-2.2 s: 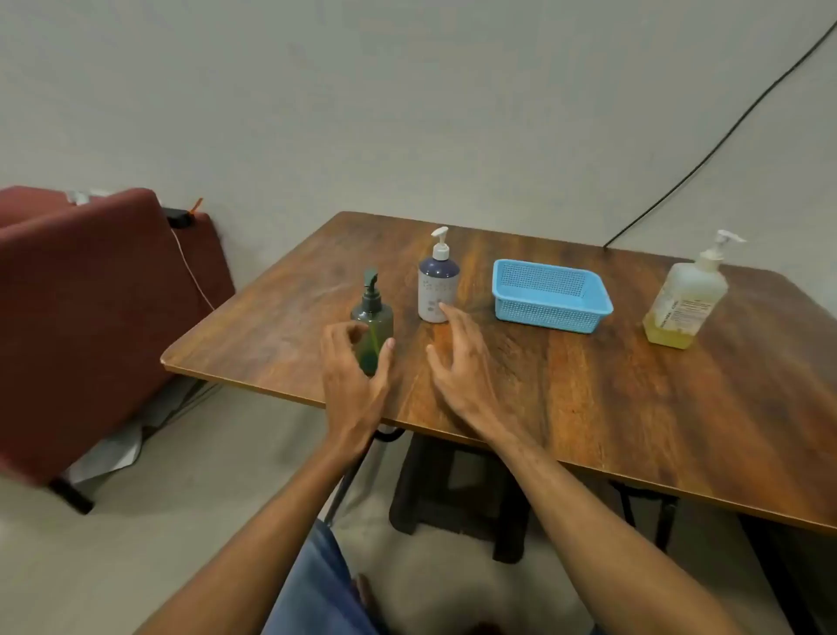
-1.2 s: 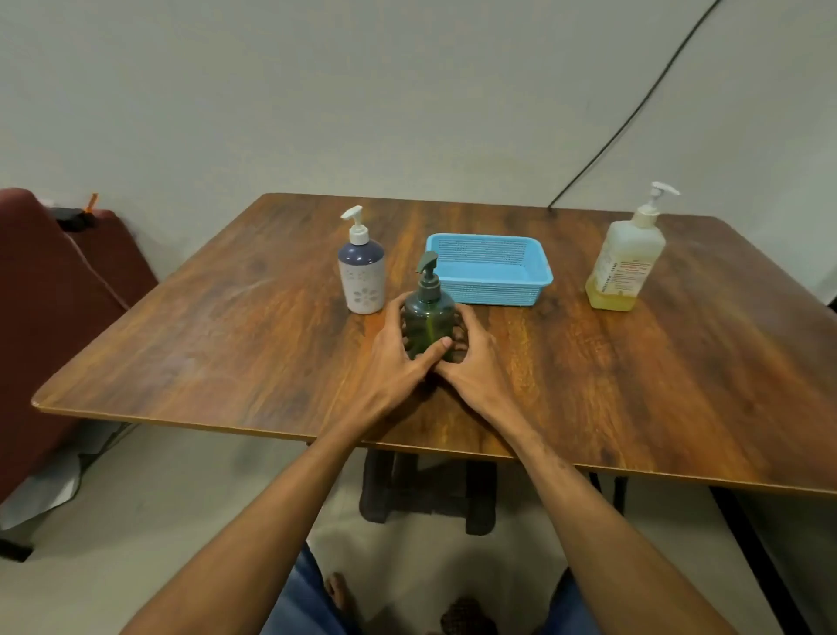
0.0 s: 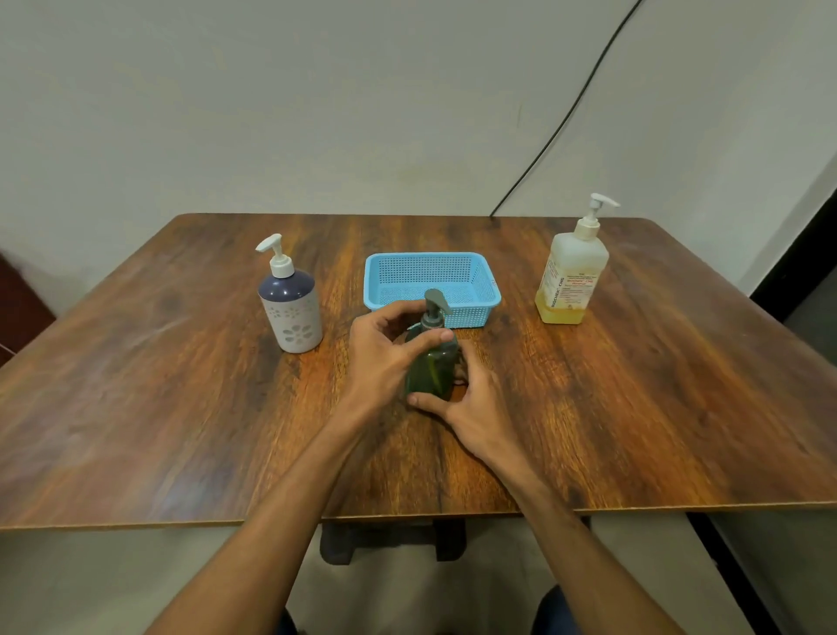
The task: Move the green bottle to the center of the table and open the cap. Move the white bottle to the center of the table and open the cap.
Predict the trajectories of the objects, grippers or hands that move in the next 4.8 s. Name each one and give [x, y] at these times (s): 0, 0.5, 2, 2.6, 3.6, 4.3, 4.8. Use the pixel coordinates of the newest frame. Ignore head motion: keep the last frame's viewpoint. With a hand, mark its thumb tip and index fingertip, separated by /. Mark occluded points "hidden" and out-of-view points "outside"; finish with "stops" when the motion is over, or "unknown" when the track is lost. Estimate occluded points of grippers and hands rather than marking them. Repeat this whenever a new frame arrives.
green pump cap with yellow tube: [433, 317] [435, 310] [419, 275] [296, 249] [336, 366] [311, 370] [311, 370]
left hand: [442, 334]/[428, 308] [428, 330]/[428, 303] [444, 286]/[415, 267] [325, 257]/[289, 244] [350, 371]/[339, 350] [453, 391]/[405, 322] [459, 380]/[418, 324]
right hand: [409, 393]/[441, 333] [410, 394]/[438, 337] [407, 393]/[437, 335] [409, 395]/[438, 340] [408, 396]/[439, 336] [448, 398]/[470, 335] [532, 334]/[553, 303]

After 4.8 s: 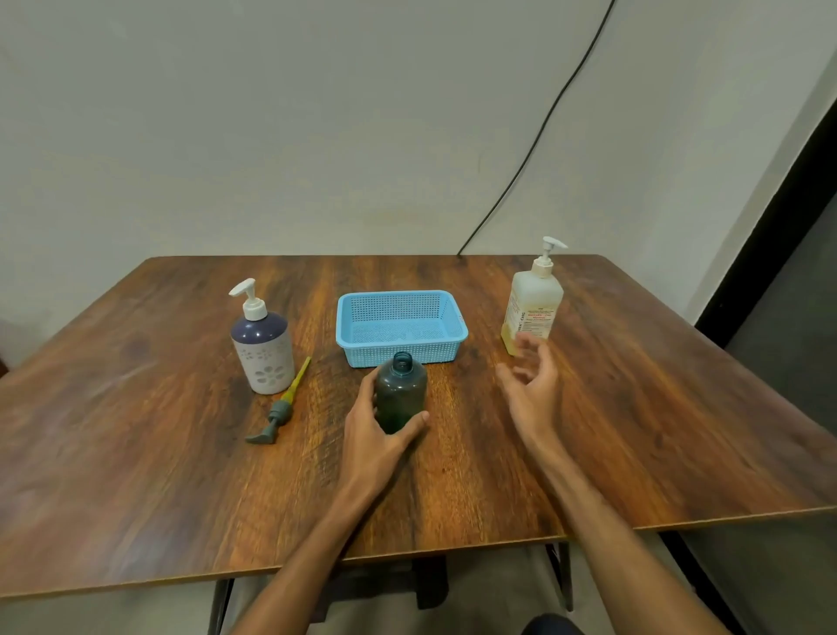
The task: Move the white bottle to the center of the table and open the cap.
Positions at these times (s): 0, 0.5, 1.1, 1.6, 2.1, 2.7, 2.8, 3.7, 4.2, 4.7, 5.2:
green bottle: [399, 394] [423, 373] [436, 366] [401, 390] [404, 409] stops
white bottle of yellow liquid: [532, 310] [532, 310] [531, 316] [502, 366] [500, 381] [506, 389] [506, 389] [503, 399] stops
white pump cap with tube: [543, 263] [543, 263] [541, 268] [513, 313] [510, 328] [518, 333] stops
left hand: [430, 414]/[389, 361] [449, 395]/[416, 348] [463, 389]/[428, 341] [433, 411]/[394, 362] [461, 374]/[417, 319] [501, 339]/[505, 318] [505, 340]/[505, 317] [523, 385]/[498, 332] stops
right hand: [498, 367]/[515, 337] [508, 323]/[565, 295] [506, 324]/[550, 301] [473, 380]/[518, 346] [465, 391]/[517, 359] [463, 397]/[523, 364] [462, 398]/[523, 364] [487, 332]/[516, 336] [490, 333]/[509, 328] [496, 338]/[500, 326] [499, 337]/[502, 307]

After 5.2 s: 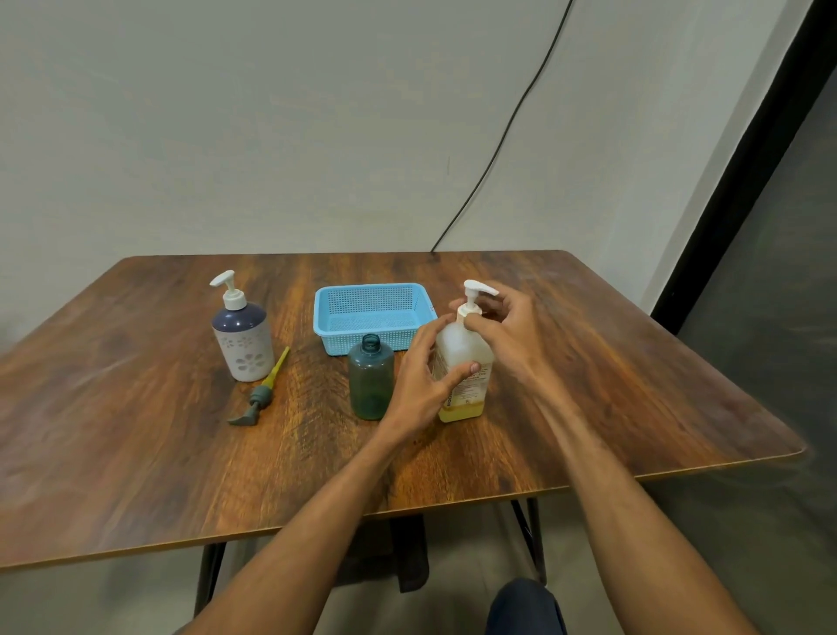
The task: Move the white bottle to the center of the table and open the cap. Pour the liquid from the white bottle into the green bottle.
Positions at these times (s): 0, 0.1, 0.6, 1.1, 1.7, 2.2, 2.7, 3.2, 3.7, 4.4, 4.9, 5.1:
white bottle of yellow liquid: [463, 371] [463, 371] [463, 372] [464, 371] [464, 370] [464, 370] [465, 368] [464, 364] [448, 364] [419, 348] [426, 341] [430, 340]
white pump cap with tube: [469, 309] [470, 309] [470, 309] [487, 278] [561, 217] [514, 332] [504, 382] [521, 392] [521, 392] [521, 392] hidden hidden
left hand: [478, 359]/[456, 313] [477, 360]/[453, 317] [479, 360]/[455, 313] [480, 360]/[458, 314] [476, 363]/[457, 315] [479, 361]/[458, 313] [481, 362]/[460, 315] [478, 365]/[451, 313] [373, 368]/[344, 335] [386, 391]/[348, 343] stops
right hand: [460, 318]/[462, 292] [446, 317]/[466, 297] [449, 319]/[474, 307] [483, 288]/[485, 267] [553, 222]/[558, 199] [500, 339]/[511, 322] [496, 391]/[504, 381] [443, 389]/[472, 324] [421, 385]/[455, 320] [413, 383]/[424, 306] [427, 372]/[422, 300] [434, 372]/[424, 302]

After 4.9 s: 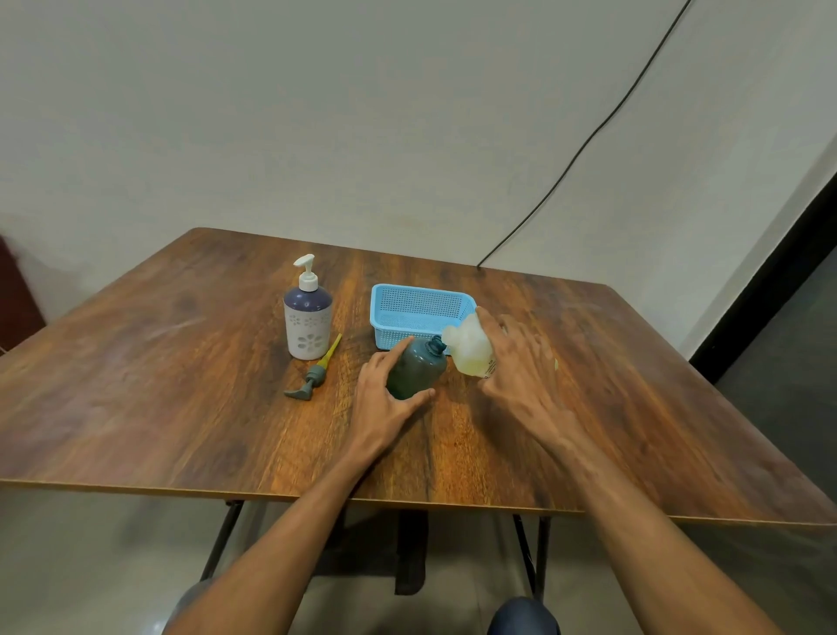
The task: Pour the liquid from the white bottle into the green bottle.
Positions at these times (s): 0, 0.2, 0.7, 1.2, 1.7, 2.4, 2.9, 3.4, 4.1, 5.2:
white bottle of yellow liquid: [481, 348] [484, 348] [486, 347] [489, 347] [493, 347] [497, 347] stops

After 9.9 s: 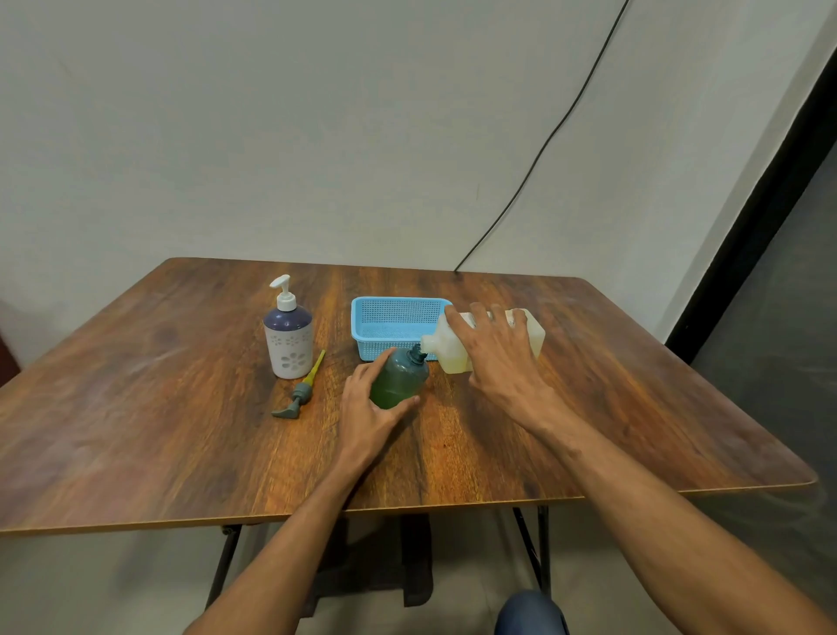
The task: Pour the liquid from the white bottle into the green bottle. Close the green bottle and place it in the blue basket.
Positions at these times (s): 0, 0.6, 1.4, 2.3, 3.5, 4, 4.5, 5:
green pump cap with yellow tube: [302, 391] [302, 391] [302, 391] [302, 391] [301, 383] [321, 346] [343, 304] [352, 302]
white bottle of yellow liquid: [481, 340] [480, 339] [452, 360] [473, 372] stops
left hand: [419, 397]/[388, 348] [418, 396]/[387, 347] [413, 393]/[374, 352] [414, 393]/[370, 351] [312, 388]/[294, 371] [335, 349]/[322, 335] [358, 307]/[351, 304] [366, 313]/[350, 313]
right hand: [473, 372]/[453, 305] [470, 369]/[453, 304] [431, 389]/[457, 323] [446, 386]/[505, 333] [361, 397]/[397, 362] stops

